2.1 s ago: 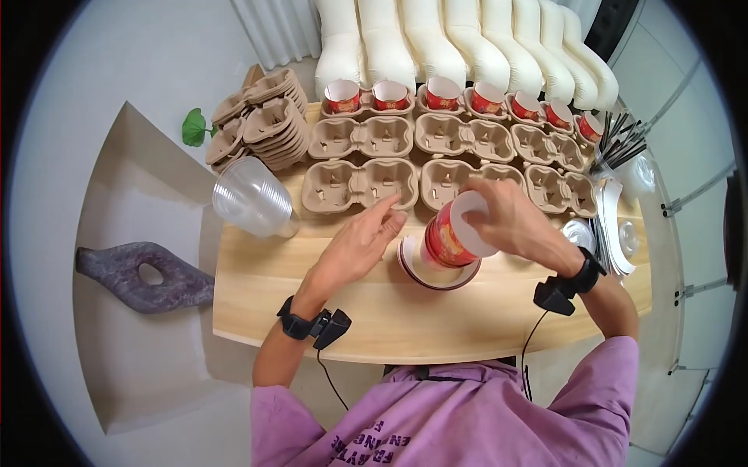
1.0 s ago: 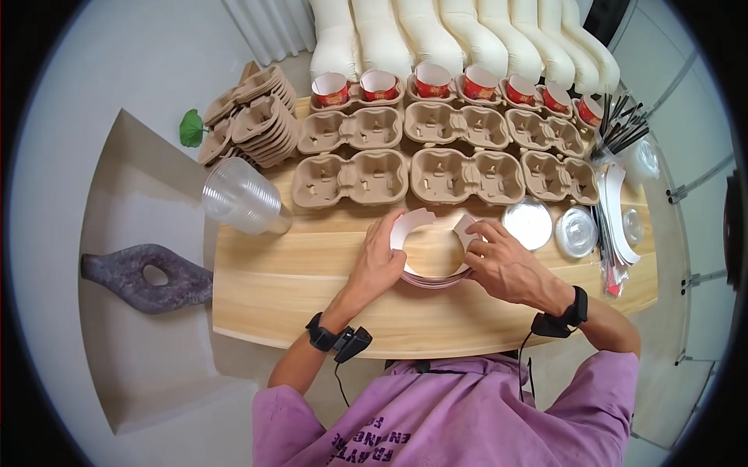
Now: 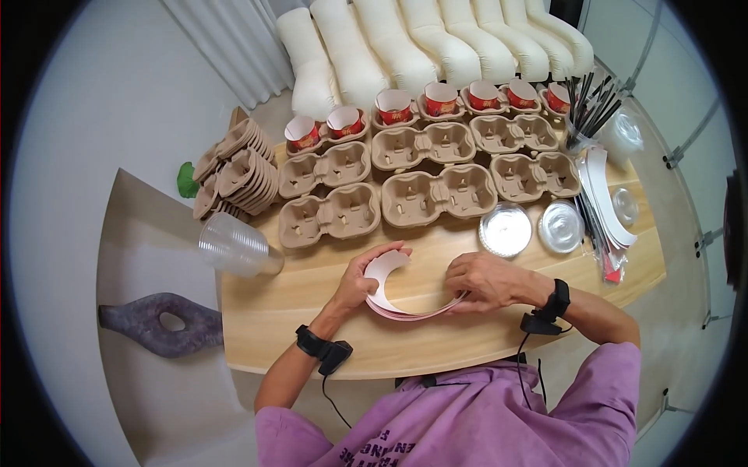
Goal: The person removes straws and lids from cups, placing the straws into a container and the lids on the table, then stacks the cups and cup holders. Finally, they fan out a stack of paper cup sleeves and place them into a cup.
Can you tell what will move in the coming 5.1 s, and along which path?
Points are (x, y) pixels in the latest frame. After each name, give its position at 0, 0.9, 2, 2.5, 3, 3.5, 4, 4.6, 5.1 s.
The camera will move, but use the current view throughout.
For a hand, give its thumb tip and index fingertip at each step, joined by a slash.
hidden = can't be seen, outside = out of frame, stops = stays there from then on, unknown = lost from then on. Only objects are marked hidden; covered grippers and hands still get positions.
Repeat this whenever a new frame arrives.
stack of open curved red-and-white paper sleeves: (406, 314) (409, 318) (407, 312) (413, 291) (413, 292) (416, 302) (428, 305) (509, 198) (509, 198)
left hand: (373, 290)/(402, 245) (376, 298)/(413, 259) (369, 255)/(377, 270) (374, 293)/(372, 271) (357, 306)/(367, 293) (354, 300)/(374, 289) (359, 293)/(385, 280) (498, 106)/(508, 103) (512, 104)/(519, 92)
right hand: (454, 312)/(461, 292) (462, 308)/(466, 295) (450, 305)/(460, 283) (447, 286)/(476, 271) (445, 293)/(469, 272) (443, 310)/(449, 287) (460, 294)/(435, 259) (530, 201)/(530, 174) (519, 141)/(513, 128)

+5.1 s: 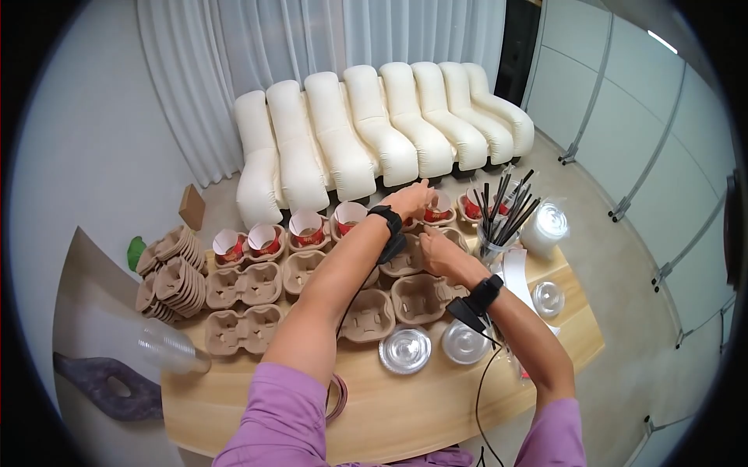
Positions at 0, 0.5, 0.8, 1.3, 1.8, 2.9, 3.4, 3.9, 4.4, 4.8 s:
red paper cup sleeve: (438, 208) (438, 208) (439, 208) (411, 178) (394, 205) (358, 183) (350, 204) (352, 212) (353, 209) (320, 190)
red paper cup sleeve: (394, 214) (394, 214) (394, 214) (394, 214) (394, 214) (361, 198) hidden hidden hidden hidden
red paper cup sleeve: (351, 218) (351, 218) (351, 218) (351, 218) (351, 218) (351, 218) (351, 218) (351, 218) (353, 227) (324, 211)
left hand: (423, 218)/(432, 204) (433, 215)/(428, 208) (434, 210)/(428, 205) (404, 183)/(401, 178) (390, 210)/(386, 200) (345, 173)/(345, 169) (334, 195)/(337, 191) (338, 202)/(341, 197) (339, 201)/(344, 194) (305, 184)/(309, 178)
right hand: (426, 258)/(422, 244) (417, 239)/(419, 232) (410, 237)/(416, 230) (406, 239)/(413, 222) (404, 242)/(414, 225) (398, 238)/(406, 235) (370, 247)/(384, 235) (359, 252)/(363, 243) (359, 254)/(364, 246) (354, 259)/(365, 250)

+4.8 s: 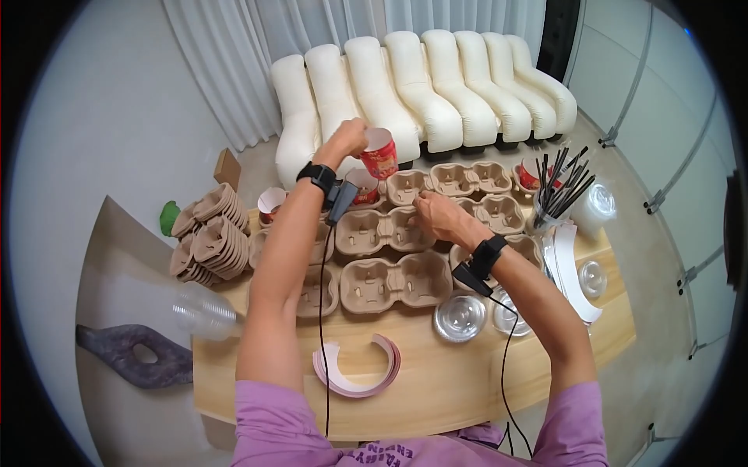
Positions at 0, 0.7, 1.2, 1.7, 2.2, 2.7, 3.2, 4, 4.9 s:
red paper cup sleeve: (378, 148) (361, 174) (363, 180) (332, 156) (310, 177) (311, 181) (314, 189) (266, 167) (275, 197)
red paper cup sleeve: (362, 187) (362, 187) (362, 187) (338, 178) hidden hidden hidden hidden hidden
red paper cup sleeve: (314, 199) (314, 199) (314, 199) (314, 199) (314, 199) (314, 199) (314, 199) (272, 190) hidden
left hand: (362, 141)/(365, 135) (346, 167)/(349, 164) (350, 167)/(352, 165) (314, 150)/(320, 143) (295, 171)/(299, 164) (294, 175)/(301, 167) (302, 182)/(305, 175) (252, 161)/(257, 152) (264, 189)/(268, 181)
right hand: (412, 220)/(423, 212) (379, 221)/(386, 206) (372, 224)/(378, 211) (370, 222)/(380, 213) (361, 228)/(368, 217) (350, 225)/(352, 219) (324, 231)/(328, 220) (322, 238)/(328, 224) (323, 238)/(327, 223)

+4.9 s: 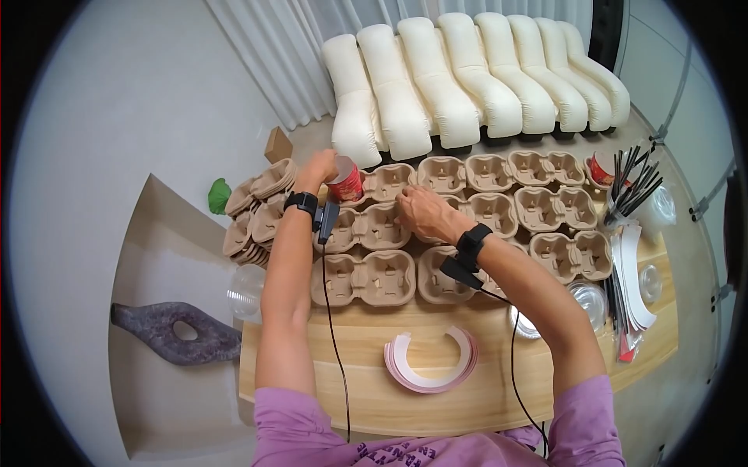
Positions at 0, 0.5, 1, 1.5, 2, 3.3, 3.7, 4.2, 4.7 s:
red paper cup sleeve: (342, 175) (338, 170) (391, 180) (425, 340) (434, 355) hidden hidden hidden hidden
red paper cup sleeve: (348, 194) (351, 192) (481, 339) hidden hidden hidden hidden hidden hidden
left hand: (331, 167)/(335, 158) (329, 161)/(329, 154) (372, 170)/(375, 154) (413, 332)/(412, 314) (413, 392)/(418, 350) (400, 375)/(407, 370) (407, 378)/(419, 370) (405, 376)/(408, 372) (403, 378)/(410, 371)
right hand: (399, 221)/(404, 205) (399, 220)/(403, 205) (438, 231)/(441, 217) (489, 353)/(481, 320) (475, 383)/(455, 352) (476, 364)/(468, 345) (473, 366)/(467, 355) (478, 366)/(475, 348) (474, 367)/(478, 346)

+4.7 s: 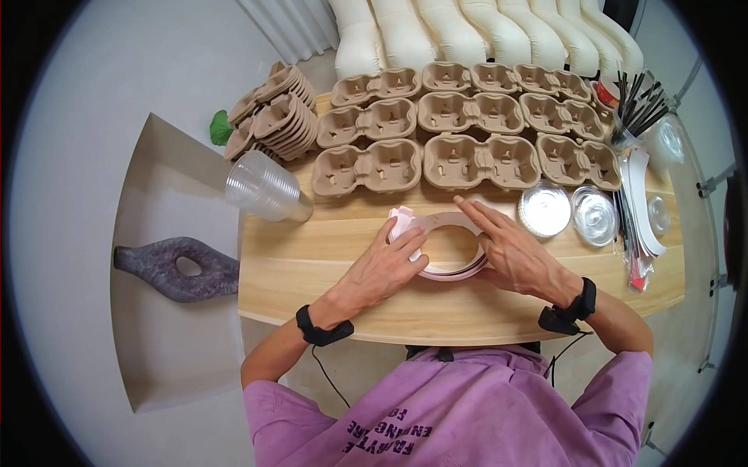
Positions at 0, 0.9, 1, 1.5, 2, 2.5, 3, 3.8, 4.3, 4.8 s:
stack of open curved red-and-white paper sleeves: (442, 274) (442, 277) (444, 280) (445, 278) (440, 283) (435, 256) (464, 256) (449, 266) (449, 279) (445, 282)
left hand: (408, 271)/(417, 262) (400, 273)/(410, 265) (404, 273)/(411, 266) (397, 274)/(409, 262) (391, 275)/(394, 270) (389, 269)/(395, 263) (425, 271)/(429, 258) (411, 273)/(430, 262) (408, 271)/(414, 256) (402, 277)/(402, 256)
right hand: (485, 261)/(488, 235) (493, 254)/(485, 225) (490, 257)/(482, 231) (495, 258)/(493, 238) (505, 228)/(477, 194) (559, 259)/(550, 248) (495, 293)/(496, 288) (481, 255)/(479, 244) (496, 275)/(491, 268) (496, 280)/(495, 266)

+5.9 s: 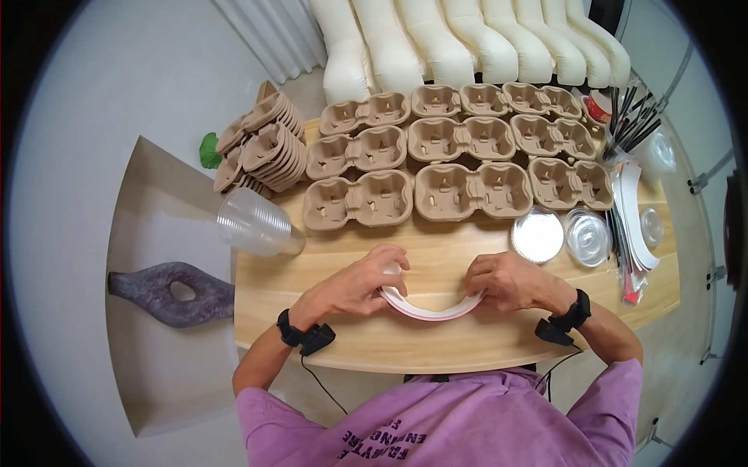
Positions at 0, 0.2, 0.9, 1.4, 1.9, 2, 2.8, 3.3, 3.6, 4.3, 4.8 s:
stack of open curved red-and-white paper sleeves: (431, 314) (427, 307) (417, 271) (417, 272) (419, 269) (418, 267) (418, 263) (418, 298) (420, 309) (425, 307) (424, 300)
left hand: (382, 299)/(402, 292) (382, 300)/(394, 289) (378, 276)/(371, 263) (378, 277)/(371, 263) (360, 274)/(361, 261) (357, 268)/(358, 253) (367, 266)/(365, 246) (361, 295)/(379, 279) (375, 298)/(393, 287) (393, 300)/(397, 296) (381, 300)/(394, 287)
right hand: (486, 302)/(476, 293) (482, 296)/(477, 287) (467, 277)/(475, 262) (467, 277)/(472, 264) (468, 268)/(469, 262) (470, 265)/(469, 258) (469, 265)/(470, 251) (479, 288)/(469, 283) (478, 297)/(455, 294) (467, 308)/(457, 297) (471, 295)/(464, 283)

